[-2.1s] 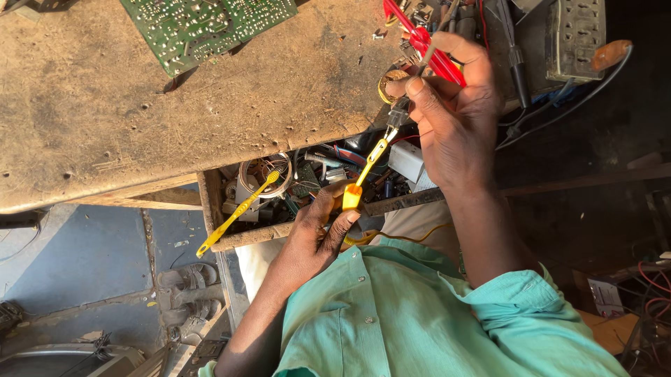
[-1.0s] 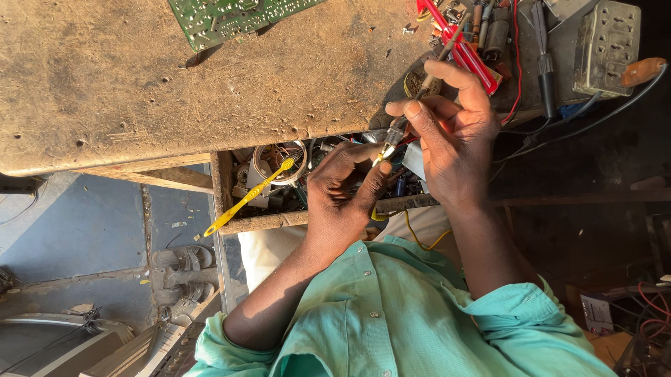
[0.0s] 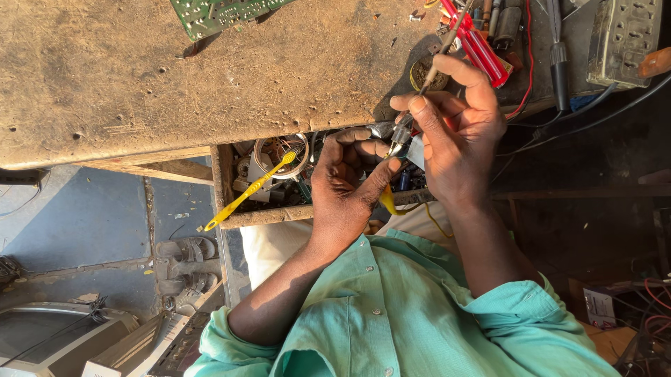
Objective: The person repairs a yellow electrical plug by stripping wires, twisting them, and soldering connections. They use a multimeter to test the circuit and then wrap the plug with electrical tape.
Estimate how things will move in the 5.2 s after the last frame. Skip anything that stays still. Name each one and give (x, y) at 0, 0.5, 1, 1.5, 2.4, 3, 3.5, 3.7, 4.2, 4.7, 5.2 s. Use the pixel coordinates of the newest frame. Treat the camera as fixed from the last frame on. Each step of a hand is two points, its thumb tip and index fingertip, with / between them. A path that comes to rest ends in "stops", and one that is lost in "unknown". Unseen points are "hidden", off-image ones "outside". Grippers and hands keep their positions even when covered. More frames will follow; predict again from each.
soldering iron with yellow cord: (403, 129) (416, 128) (426, 125) (431, 127) (448, 121) (357, 87) (348, 105) stops
left hand: (395, 166)/(373, 136) (397, 180)/(385, 143) (397, 179)/(399, 158) (414, 202)/(418, 183) (352, 169)/(379, 136) (317, 132)/(322, 122) (314, 132)/(317, 118) (315, 130)/(317, 119) (323, 129)/(322, 115) (322, 132)/(325, 115) (325, 124)/(324, 105)
right hand: (416, 101)/(436, 61) (425, 95)/(438, 61) (444, 100)/(451, 71) (442, 99)/(449, 69) (484, 103)/(480, 62) (365, 65)/(359, 53) (342, 124)/(332, 88) (349, 123)/(338, 103) (346, 121)/(338, 113) (344, 124)/(339, 114) (344, 123)/(330, 106)

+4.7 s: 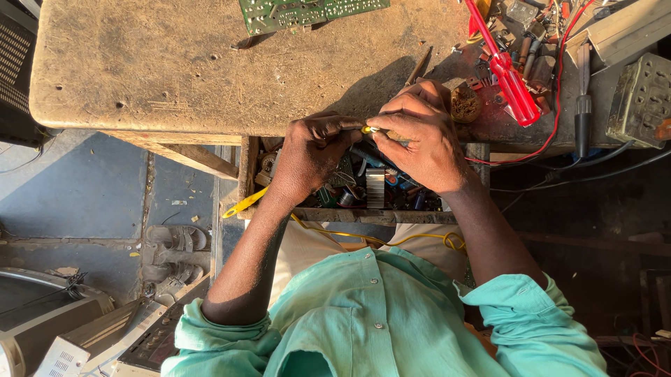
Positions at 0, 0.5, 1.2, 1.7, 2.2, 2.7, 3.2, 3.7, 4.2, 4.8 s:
soldering iron with yellow cord: (386, 124) (384, 122) (384, 119) (380, 117) (379, 116) (381, 114) (389, 112) (389, 108) (396, 107) (396, 115)
left hand: (354, 139)/(360, 124) (359, 132)/(361, 114) (360, 130)/(366, 117) (367, 131)/(369, 121) (366, 128)/(364, 124) (363, 124)/(362, 119) (381, 133)/(378, 102) (377, 129)/(377, 93) (378, 127)/(370, 95) (373, 132)/(368, 94)
right hand: (376, 135)/(374, 125) (376, 134)/(367, 116) (382, 136)/(383, 123) (384, 133)/(383, 122) (380, 137)/(383, 118) (389, 128)/(383, 116) (391, 117)/(386, 112) (394, 114)/(388, 110) (395, 116)/(393, 110) (385, 127)/(383, 105)

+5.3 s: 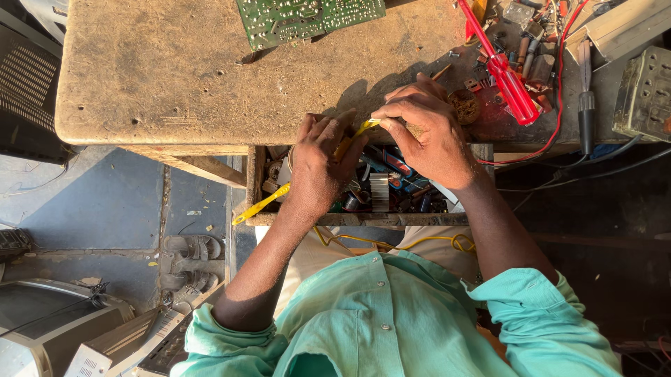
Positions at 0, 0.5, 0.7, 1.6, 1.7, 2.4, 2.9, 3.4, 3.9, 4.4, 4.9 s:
soldering iron with yellow cord: (388, 119) (394, 120) (395, 123) (399, 122) (400, 123) (402, 124) (396, 115) (395, 112) (399, 112) stops
left hand: (362, 139)/(352, 110) (365, 140)/(362, 121) (370, 142)/(363, 122) (366, 136)/(364, 129) (367, 138)/(365, 130) (375, 136)/(374, 127) (364, 122)/(366, 130) (365, 120)/(369, 102) (382, 128)/(379, 111) (376, 133)/(374, 114) (372, 144)/(383, 107)
right hand: (383, 118)/(377, 117) (387, 130)/(377, 111) (381, 133)/(377, 122) (390, 132)/(387, 118) (393, 133)/(388, 121) (393, 129)/(384, 120) (397, 124)/(392, 110) (397, 124)/(393, 117) (396, 120)/(395, 116) (401, 123)/(394, 125) (405, 128)/(397, 131)

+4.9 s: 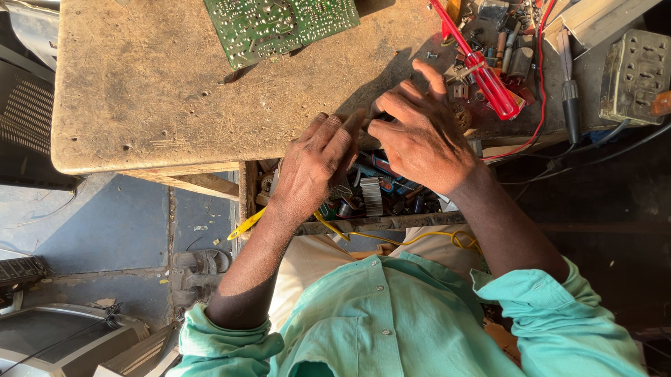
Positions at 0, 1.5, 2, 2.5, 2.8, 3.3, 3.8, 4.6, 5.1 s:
soldering iron with yellow cord: (380, 117) (368, 110) (360, 117) (357, 120) (355, 123) (358, 122) (360, 124) (357, 115) (353, 113)
left hand: (354, 151)/(359, 114) (338, 137)/(339, 122) (338, 135)/(333, 111) (342, 145)/(335, 121) (340, 138)/(336, 127) (342, 139)/(336, 133) (339, 145)/(332, 138) (333, 147)/(316, 120) (352, 145)/(325, 117)
right hand: (385, 132)/(378, 136) (375, 120)/(360, 121) (366, 125)/(361, 130) (375, 132)/(357, 129) (369, 131)/(359, 133) (364, 136)/(363, 136) (365, 125)/(358, 130) (369, 124)/(362, 109) (370, 111)/(361, 109)

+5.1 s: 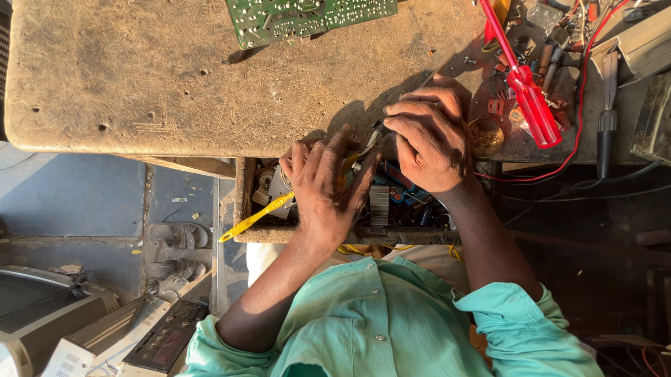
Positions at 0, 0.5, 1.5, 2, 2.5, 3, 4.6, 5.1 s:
soldering iron with yellow cord: (382, 127) (393, 133) (387, 135) (386, 136) (383, 133) (383, 126) (395, 142) (395, 142)
red and black test leads: (581, 120) (581, 120) (581, 120) (581, 120) (581, 120) (581, 120) (581, 120) (623, 141)
left hand: (377, 162)/(353, 130) (382, 150)/(362, 117) (380, 158)/(371, 135) (370, 156)/(365, 144) (372, 158)/(364, 149) (382, 169)/(369, 155) (281, 97)/(207, 47) (273, 87)/(228, 53)
right hand: (399, 123)/(391, 123) (403, 132)/(399, 133) (387, 142)/(381, 133) (383, 135)/(388, 138) (395, 134)/(382, 126) (406, 131)/(375, 112) outside unknown

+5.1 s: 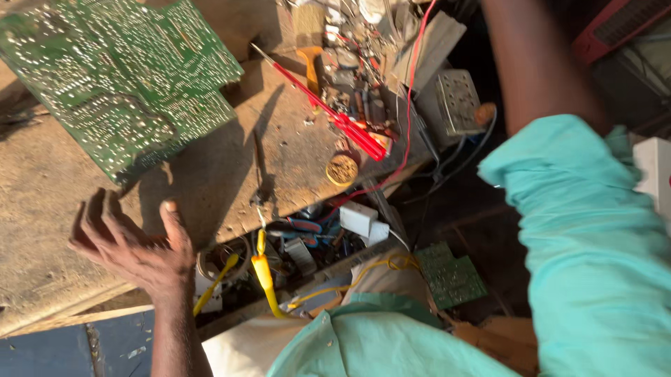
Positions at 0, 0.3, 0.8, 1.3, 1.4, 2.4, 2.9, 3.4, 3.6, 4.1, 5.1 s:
yellow analog multimeter: hidden hidden hidden (527, 50) (508, 91) (428, 162) (388, 137) (332, 118) stops
red and black test leads: (410, 120) (429, 121) (467, 124) (441, 331) (431, 343) (432, 374) (430, 373) (398, 295) (388, 253) (451, 234) (418, 194)
left hand: (163, 201)/(115, 194) (172, 201)/(119, 186) (467, 221)/(425, 129) (361, 336)/(369, 311) (349, 340)/(364, 310) (422, 351)/(401, 312) (413, 355)/(397, 305) (382, 299)/(375, 276) (376, 267)/(367, 251) (468, 281)/(447, 227) (329, 208)/(315, 198)

